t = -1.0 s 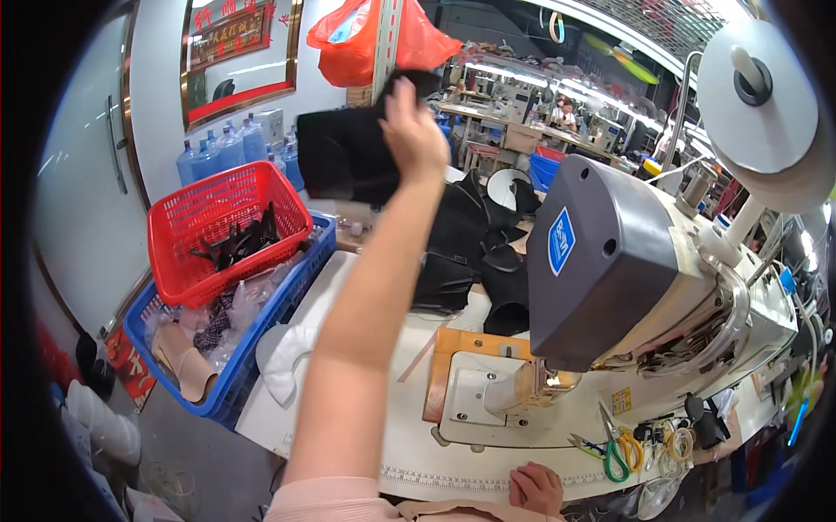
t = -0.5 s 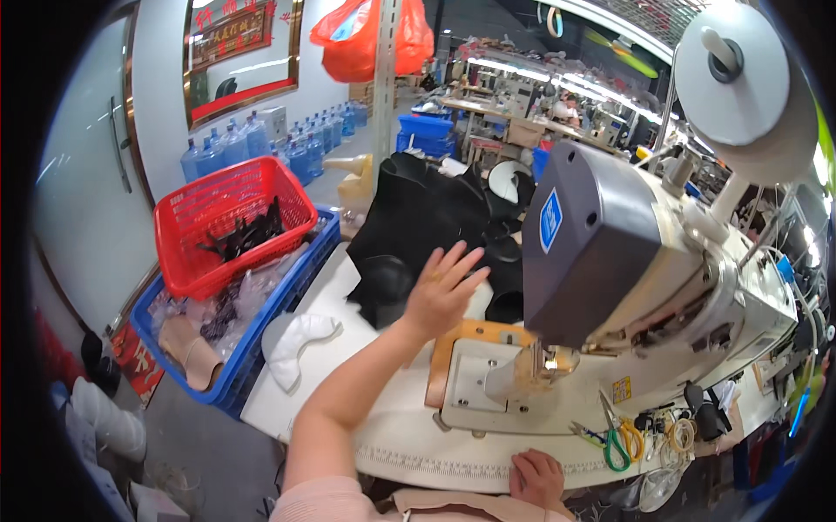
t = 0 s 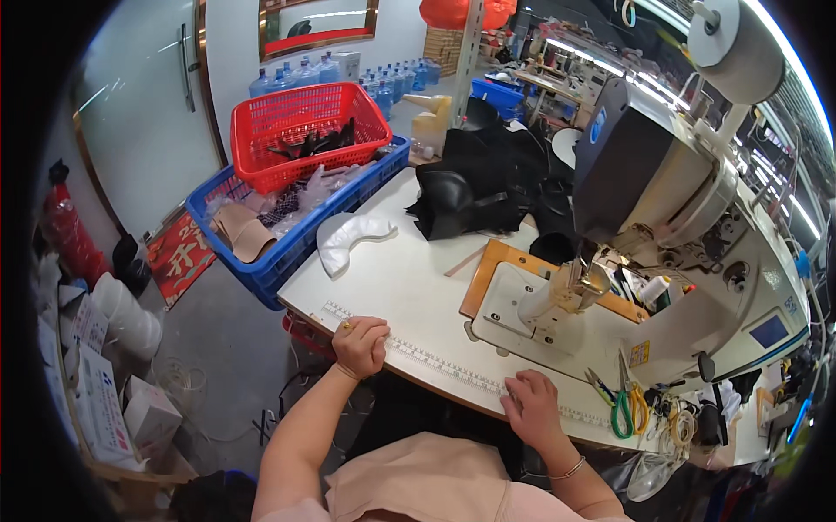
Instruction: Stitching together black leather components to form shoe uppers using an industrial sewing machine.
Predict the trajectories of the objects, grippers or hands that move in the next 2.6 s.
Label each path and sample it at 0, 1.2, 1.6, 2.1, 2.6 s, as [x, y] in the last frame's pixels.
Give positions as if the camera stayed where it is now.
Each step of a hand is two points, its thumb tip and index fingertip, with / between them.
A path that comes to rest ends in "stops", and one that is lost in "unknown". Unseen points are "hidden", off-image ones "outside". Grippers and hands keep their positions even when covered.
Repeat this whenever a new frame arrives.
black leather shoe upper: [464, 183] [475, 190] [539, 139] [531, 143] [531, 143]
black leather shoe upper: [554, 230] [554, 230] [554, 230] [554, 230] [588, 183]
left hand: [381, 334]/[386, 330] [444, 179]/[451, 186] [494, 139]/[483, 138] [465, 194]/[446, 174] [487, 188]/[485, 184]
right hand: [507, 400]/[510, 383] [509, 189]/[516, 197] [552, 181]/[566, 191] [561, 236]/[583, 252] [597, 186]/[616, 190]

